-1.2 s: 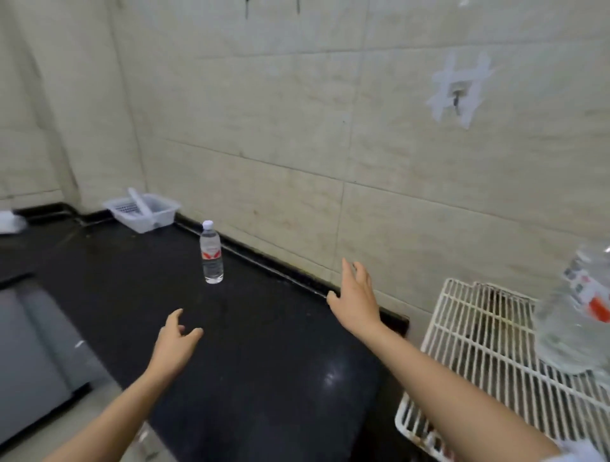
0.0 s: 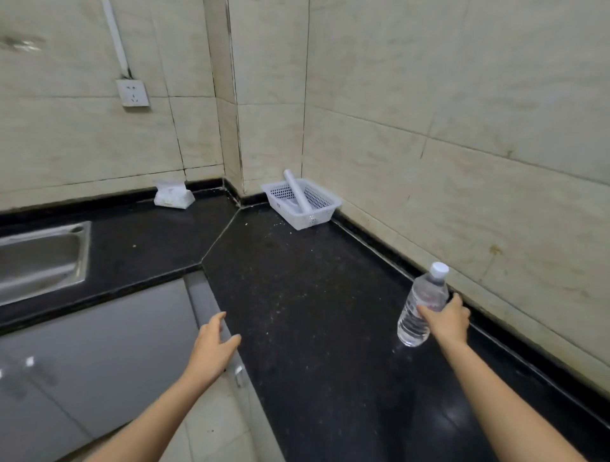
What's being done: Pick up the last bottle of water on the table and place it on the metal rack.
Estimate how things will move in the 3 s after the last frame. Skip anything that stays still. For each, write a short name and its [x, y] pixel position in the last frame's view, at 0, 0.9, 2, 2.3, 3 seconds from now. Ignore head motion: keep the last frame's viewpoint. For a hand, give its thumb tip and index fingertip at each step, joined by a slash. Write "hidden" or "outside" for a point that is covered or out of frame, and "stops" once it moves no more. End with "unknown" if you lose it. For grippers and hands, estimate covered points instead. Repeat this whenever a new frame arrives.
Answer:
clear water bottle with red label: [422, 307] [411, 324] hidden hidden hidden
left hand: [238, 334]/[224, 312] [301, 296]/[299, 270] unknown
right hand: [414, 307]/[450, 299] [404, 304]/[438, 292] unknown

